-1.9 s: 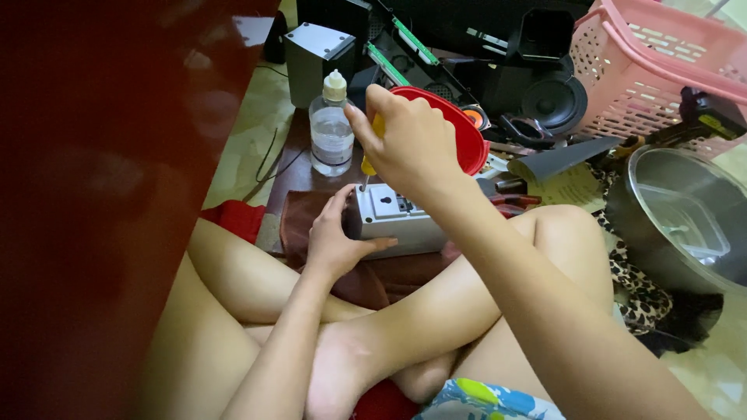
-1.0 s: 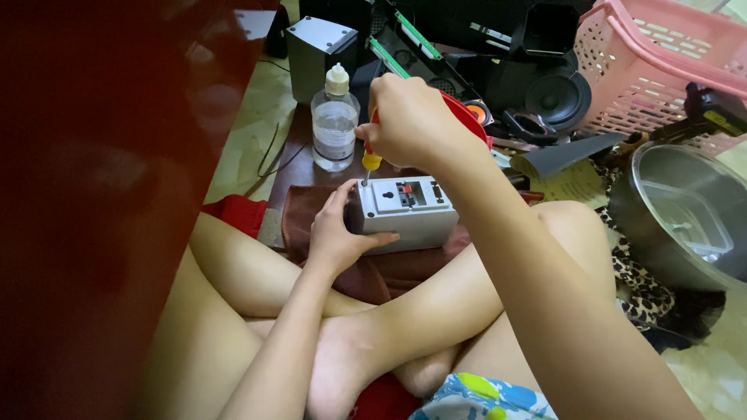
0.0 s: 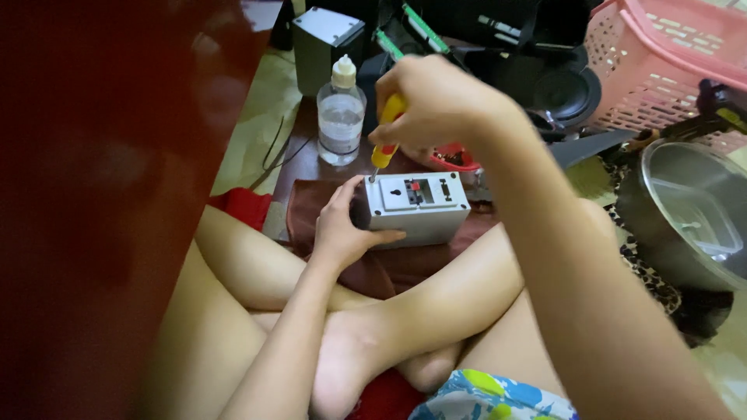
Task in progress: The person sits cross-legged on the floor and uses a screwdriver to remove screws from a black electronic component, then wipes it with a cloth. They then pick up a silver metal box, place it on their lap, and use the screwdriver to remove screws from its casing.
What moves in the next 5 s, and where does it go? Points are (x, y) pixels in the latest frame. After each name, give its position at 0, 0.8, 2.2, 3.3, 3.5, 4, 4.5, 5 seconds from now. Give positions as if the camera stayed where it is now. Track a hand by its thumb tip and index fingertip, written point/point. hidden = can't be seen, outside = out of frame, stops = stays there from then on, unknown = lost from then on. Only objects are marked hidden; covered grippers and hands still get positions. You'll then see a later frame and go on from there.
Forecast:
yellow and red screwdriver: (384, 146) (533, 131) (505, 141) (416, 137) (412, 135) (416, 139) (410, 142) (411, 136)
silver speaker box: (413, 209) (416, 209) (370, 207) (361, 208) stops
left hand: (397, 239)/(365, 179) (415, 238)/(367, 169) (399, 229)/(376, 179) (389, 230)/(368, 177) (389, 229)/(367, 176) (391, 231)/(371, 175) (410, 189)/(398, 155) (413, 161)/(415, 134)
right hand: (386, 140)/(395, 125) (604, 107)/(603, 123) (554, 104)/(550, 125) (409, 112)/(432, 112) (403, 122)/(418, 113) (408, 119)/(427, 110) (409, 142)/(396, 129) (406, 45)/(404, 78)

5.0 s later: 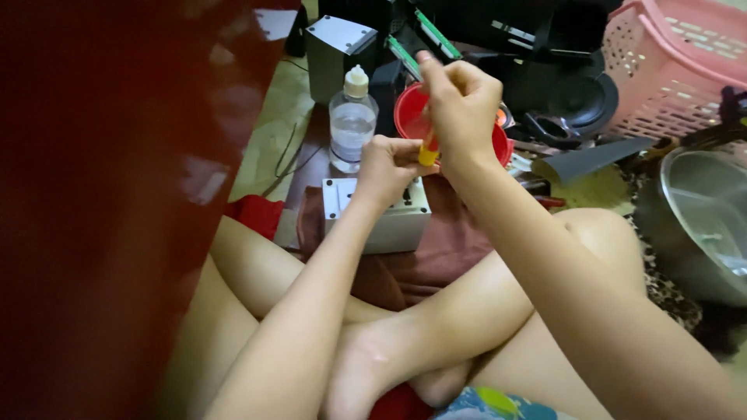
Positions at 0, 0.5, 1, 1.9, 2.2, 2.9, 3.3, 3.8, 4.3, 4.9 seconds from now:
left hand: (430, 173)/(433, 146) (433, 170)/(431, 152) (444, 164)/(445, 142) (437, 163)/(435, 136) (436, 161)/(432, 139) (432, 162)/(431, 137) (434, 164)/(429, 134) (437, 166)/(430, 134) (433, 163)/(430, 139) (435, 158)/(428, 129)
right hand: (429, 59)/(426, 92) (399, 55)/(430, 105) (404, 108)/(426, 116) (426, 125)/(427, 120) (417, 121)/(426, 114) (429, 127)/(425, 117) (418, 109)/(438, 102) (421, 119)/(440, 112) (423, 119)/(425, 107) (424, 118)/(434, 101)

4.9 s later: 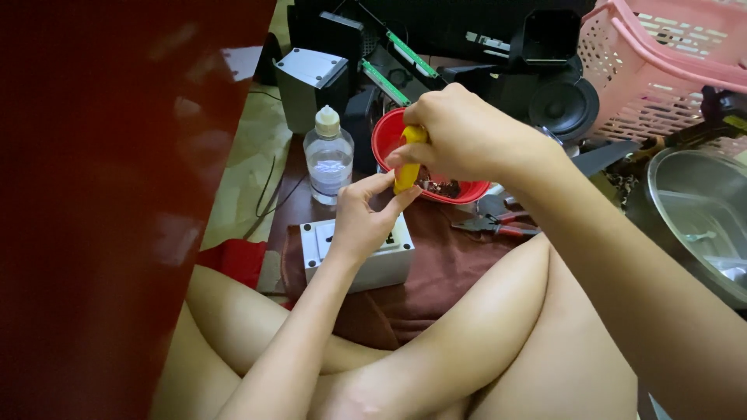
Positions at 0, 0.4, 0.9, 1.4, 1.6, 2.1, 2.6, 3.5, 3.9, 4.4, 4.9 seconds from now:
left hand: (415, 193)/(406, 163) (415, 192)/(407, 169) (414, 198)/(410, 170) (413, 199)/(407, 169) (417, 201)/(407, 168) (414, 198)/(407, 165) (420, 195)/(406, 160) (427, 205)/(409, 163) (421, 199)/(413, 170) (423, 195)/(412, 166) (423, 207)/(418, 187)
right hand: (395, 158)/(406, 137) (405, 167)/(408, 146) (402, 159)/(415, 141) (391, 149)/(413, 139) (387, 139)/(428, 132) (388, 156)/(388, 149) (401, 147)/(412, 135) (403, 142)/(420, 129) (416, 154)/(409, 143) (417, 156)/(420, 142) (415, 156)/(431, 150)

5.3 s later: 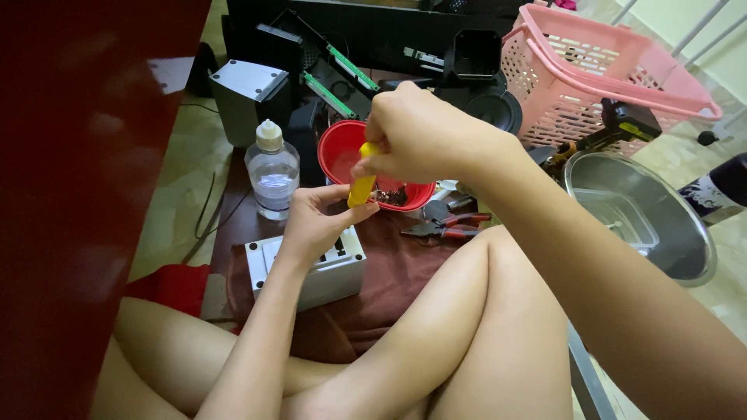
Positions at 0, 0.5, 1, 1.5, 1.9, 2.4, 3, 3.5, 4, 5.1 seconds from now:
yellow and red screwdriver: (361, 192) (359, 191) (361, 190) (359, 191) (360, 192) (359, 192) (358, 193) (360, 186) (397, 152) (374, 229)
left hand: (374, 211)/(369, 190) (375, 209)/(366, 184) (375, 210)/(366, 184) (375, 209)/(367, 185) (377, 209)/(368, 184) (375, 210)/(368, 186) (377, 210)/(369, 186) (359, 189)/(362, 167) (295, 165)/(349, 167) (366, 193)/(367, 183)
right hand: (359, 171)/(383, 155) (355, 168)/(365, 144) (353, 161)/(370, 148) (355, 176)/(361, 151) (354, 167)/(364, 152) (350, 162)/(366, 145) (345, 165)/(365, 142) (347, 174)/(369, 156) (401, 117)/(418, 110) (361, 214)/(375, 200)

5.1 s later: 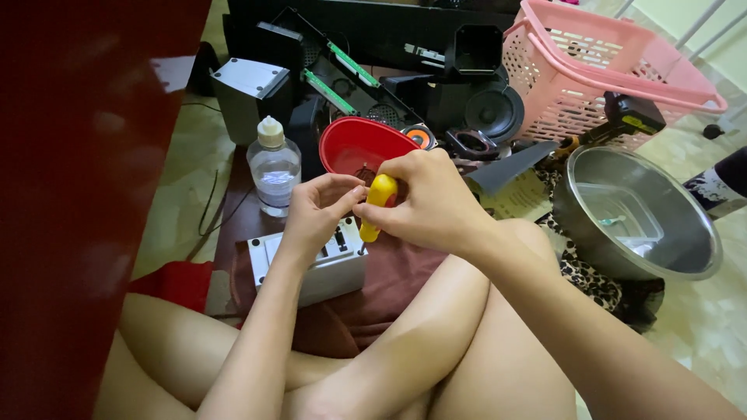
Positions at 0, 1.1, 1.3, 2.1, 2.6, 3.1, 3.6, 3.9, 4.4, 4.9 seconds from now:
left hand: (364, 190)/(364, 180) (367, 197)/(364, 184) (363, 197)/(362, 183) (362, 253)/(378, 215) (383, 240)/(381, 223) (377, 232)/(378, 210) (380, 234)/(371, 211) stops
right hand: (358, 211)/(372, 197) (361, 213)/(365, 197) (366, 216)/(362, 201) (371, 228)/(350, 207) (342, 190)/(375, 191) (362, 220)/(359, 216) (343, 181)/(375, 195) (353, 199)/(365, 194) (347, 211)/(357, 203) (348, 205)/(359, 193)

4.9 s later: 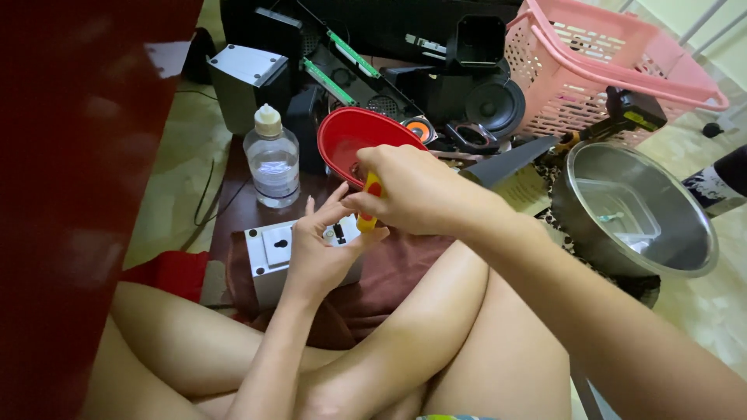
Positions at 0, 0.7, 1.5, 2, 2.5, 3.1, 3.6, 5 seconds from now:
left hand: (386, 228)/(375, 199) (380, 229)/(373, 204) (377, 232)/(367, 208) (383, 230)/(369, 203) (382, 225)/(372, 206) (372, 230)/(378, 216) (383, 218)/(368, 201) (382, 229)/(377, 202)
right hand: (352, 197)/(363, 185) (344, 191)/(373, 179) (353, 210)/(359, 203) (351, 191)/(357, 182) (342, 192)/(363, 187) (354, 225)/(361, 214) (344, 180)/(377, 177) (347, 191)/(351, 191)

